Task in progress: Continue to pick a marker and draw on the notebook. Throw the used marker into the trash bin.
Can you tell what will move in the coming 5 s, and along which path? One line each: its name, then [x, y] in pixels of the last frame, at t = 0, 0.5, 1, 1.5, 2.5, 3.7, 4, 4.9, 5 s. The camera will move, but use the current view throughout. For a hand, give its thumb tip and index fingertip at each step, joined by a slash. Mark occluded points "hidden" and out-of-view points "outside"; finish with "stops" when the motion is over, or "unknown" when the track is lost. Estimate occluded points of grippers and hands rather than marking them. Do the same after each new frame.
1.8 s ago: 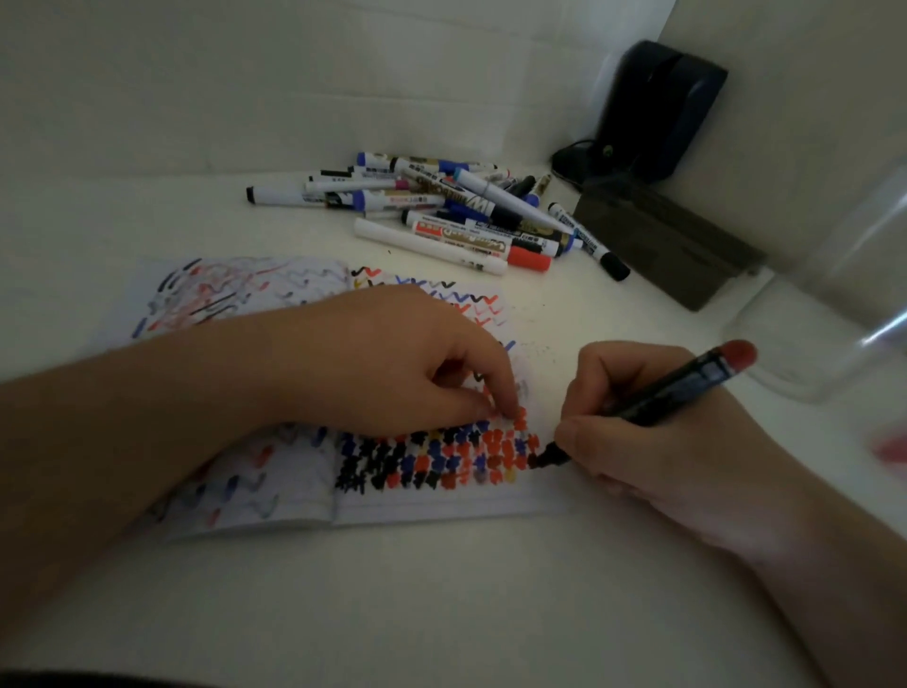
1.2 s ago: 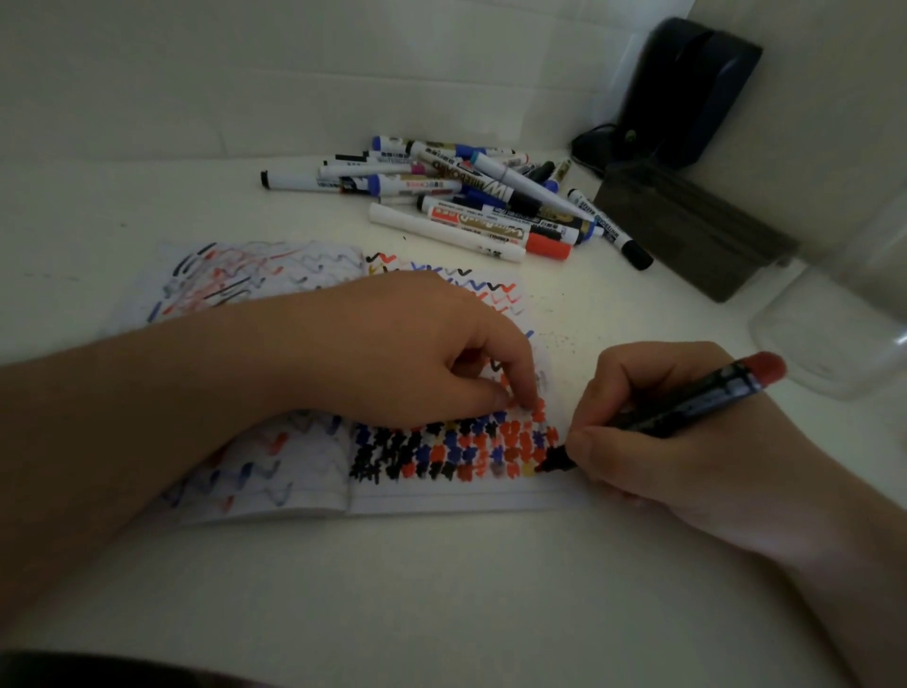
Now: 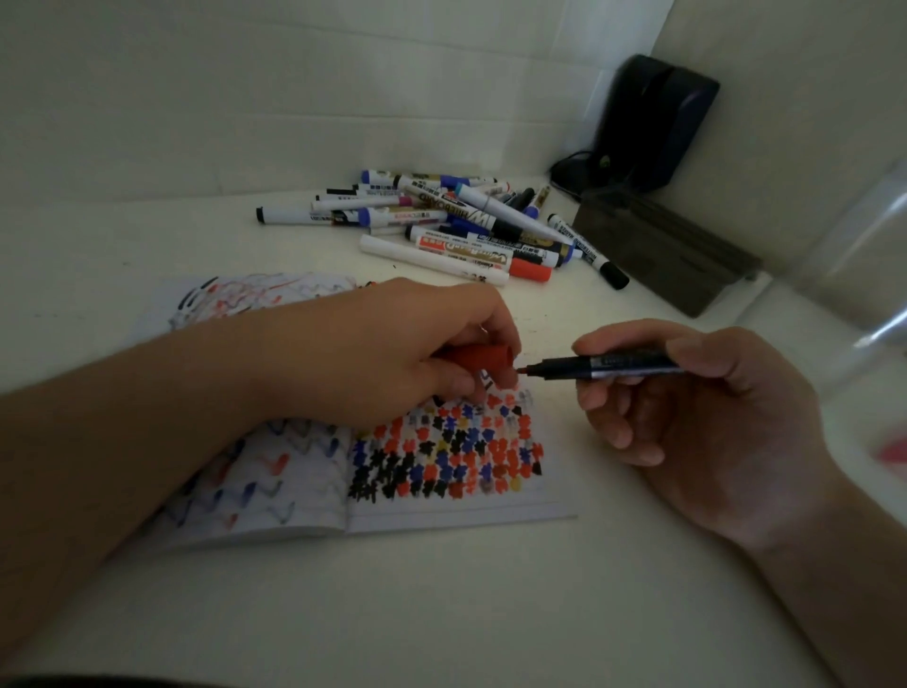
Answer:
black marker with red cap: [631, 366] [571, 341] outside outside hidden hidden hidden hidden hidden
slim all-white marker: [432, 261] [432, 261] [432, 261] [439, 262] [449, 263] [538, 299] [623, 250] [662, 412] [670, 411]
left hand: [480, 388]/[521, 354] [510, 316]/[547, 323] unknown
right hand: [679, 364]/[574, 356] [608, 355]/[574, 340] unknown

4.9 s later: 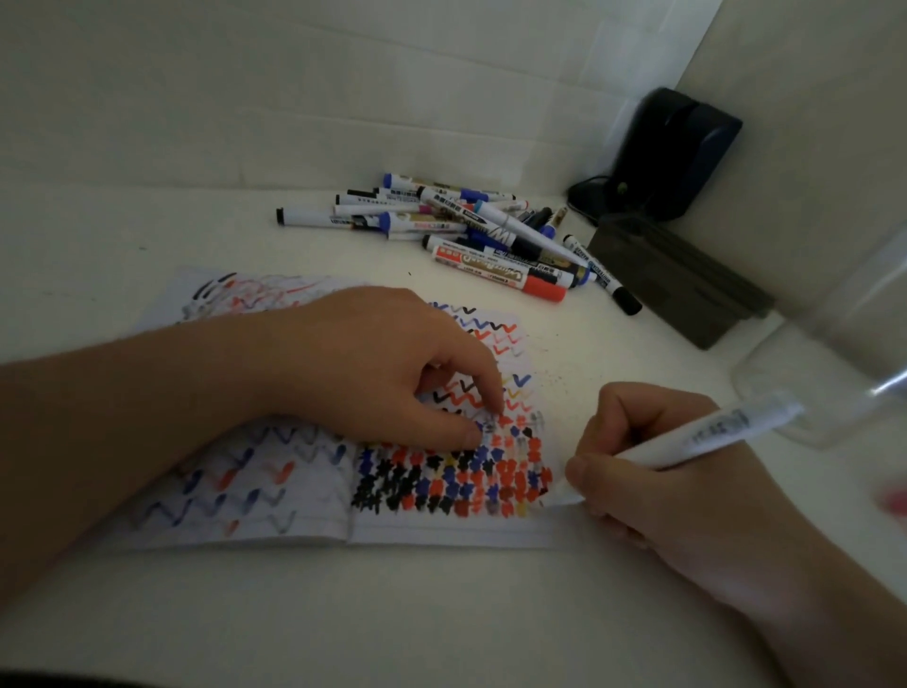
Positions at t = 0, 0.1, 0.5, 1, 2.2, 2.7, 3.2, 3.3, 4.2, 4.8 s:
slim all-white marker: [677, 445] [687, 444] [680, 444] [681, 383] [585, 362] [567, 376] outside outside hidden hidden
left hand: [501, 433]/[518, 399] [500, 434]/[517, 400] [503, 434]/[517, 400] [461, 321]/[515, 283] [472, 328]/[515, 325] [498, 380]/[517, 386] outside outside [618, 331]/[643, 349] [509, 268]/[497, 261]
right hand: [559, 466]/[615, 485] [573, 465]/[622, 481] [572, 473]/[619, 486] [636, 394]/[609, 373] [642, 382]/[585, 348] [599, 377]/[577, 368] outside outside outside [509, 278]/[513, 261]

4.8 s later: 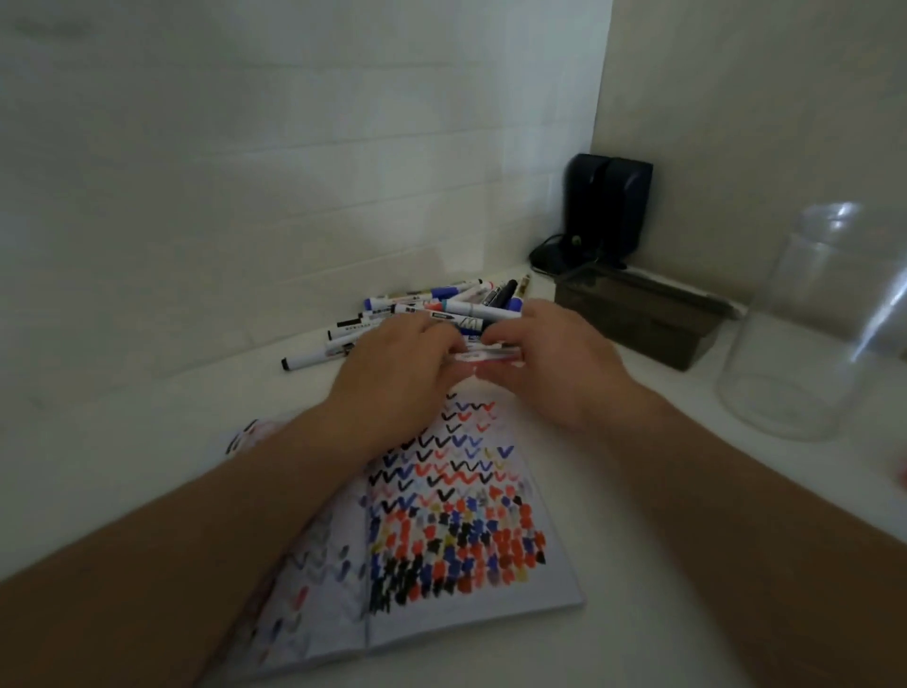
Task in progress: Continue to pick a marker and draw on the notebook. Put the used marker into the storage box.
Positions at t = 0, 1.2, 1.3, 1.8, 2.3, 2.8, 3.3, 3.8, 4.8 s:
white marker with red cap and red label: [479, 353] [623, 463] [633, 451] [622, 466] [624, 472] [626, 466] [580, 405] [551, 415] [527, 422]
left hand: [474, 356]/[465, 351] [508, 550]/[515, 443] [505, 542]/[510, 431] [499, 530]/[502, 421] [500, 529]/[502, 423] [491, 488]/[501, 406] [467, 452]/[476, 422] [476, 459]/[484, 425] [496, 419]/[488, 444]
right hand: [478, 363]/[481, 346] [544, 529]/[556, 498] [548, 518]/[553, 485] [545, 523]/[588, 518] [540, 525]/[587, 520] [550, 522]/[588, 512] [607, 399]/[534, 408] [572, 418]/[560, 415] [536, 410]/[560, 408]

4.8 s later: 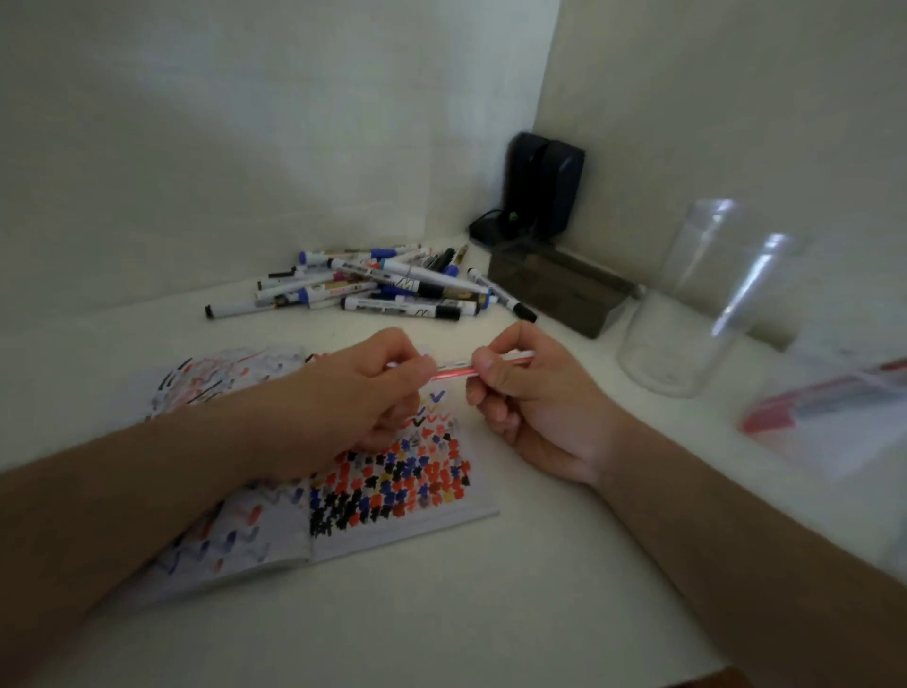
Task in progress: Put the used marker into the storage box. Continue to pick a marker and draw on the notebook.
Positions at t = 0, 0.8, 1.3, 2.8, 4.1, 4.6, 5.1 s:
white marker with red cap and red label: [461, 370] [868, 384] [829, 355] stops
white marker with black cap and red logo: [401, 308] [401, 308] [409, 303] [457, 334] [576, 391] [563, 408] [565, 404]
left hand: [432, 363]/[423, 386] [882, 435]/outside [373, 318]/[392, 302] [416, 354]/[418, 349] [438, 438]/[448, 389] stops
right hand: [470, 357]/[492, 357] outside [529, 309]/[517, 280] [424, 322]/[429, 315] [491, 437]/[527, 439] [478, 452]/[521, 450] [482, 448]/[521, 447]

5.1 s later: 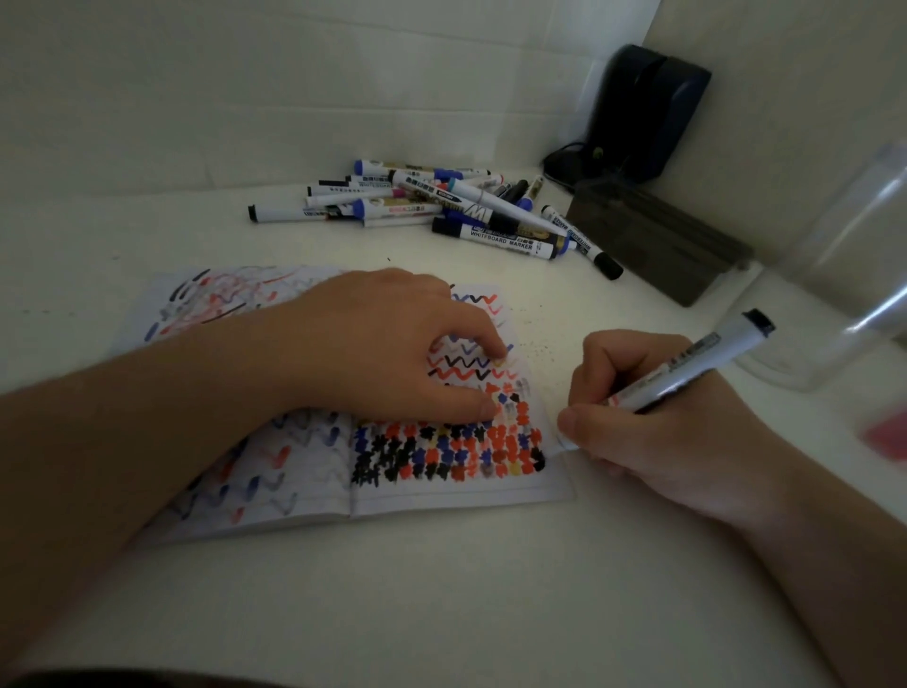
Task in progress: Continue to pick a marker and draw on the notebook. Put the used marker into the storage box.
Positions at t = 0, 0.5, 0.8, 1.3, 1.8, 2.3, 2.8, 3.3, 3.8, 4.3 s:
white marker with black cap and red logo: [666, 380] [699, 339] [644, 318] [606, 325] [589, 315] [545, 293] [656, 188] [642, 208] [628, 229] [614, 250]
white marker with black cap and black print: [581, 243] [581, 243] [581, 243] [581, 243] [581, 243] [581, 243] [581, 243] [568, 226] [635, 256] [571, 295]
left hand: [514, 404]/[516, 347] [482, 332]/[504, 257] [491, 352]/[514, 292] [494, 349]/[524, 295] [501, 311]/[476, 334] [465, 270]/[498, 262] [488, 324]/[520, 304] [498, 338]/[521, 337] [500, 317]/[523, 307] [506, 296]/[490, 318]
right hand: [566, 419]/[608, 424] [606, 345]/[617, 340] [672, 321]/[582, 306] [612, 324]/[614, 337] [608, 314]/[568, 329] [625, 306]/[568, 309] [683, 216]/[669, 188] [598, 228]/[586, 235] [614, 278]/[628, 264] [503, 286]/[530, 302]

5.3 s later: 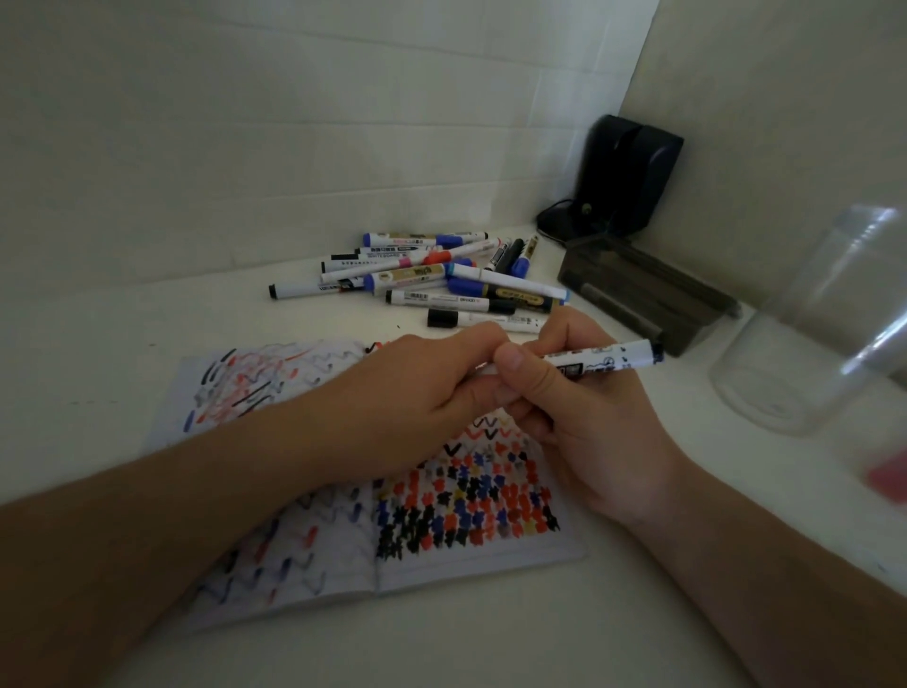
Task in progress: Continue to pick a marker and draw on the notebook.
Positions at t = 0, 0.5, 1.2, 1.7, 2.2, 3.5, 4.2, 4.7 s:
white marker with black cap and black print: [574, 363] [575, 386] [505, 486] [505, 495] [510, 480] [485, 348] [543, 349] [670, 289]
left hand: [529, 373]/[519, 384] [432, 494]/[456, 424] [419, 520]/[450, 411] [412, 518]/[450, 422] [436, 519]/[463, 424] [448, 319]/[463, 336] [493, 371]/[514, 349] [501, 400]/[521, 388]
right hand: [506, 349]/[531, 373] [536, 424]/[543, 414] [425, 534]/[448, 525] [413, 540]/[450, 526] [440, 525]/[468, 515] [533, 355]/[506, 344] [587, 325]/[570, 333] [703, 309]/[742, 250]

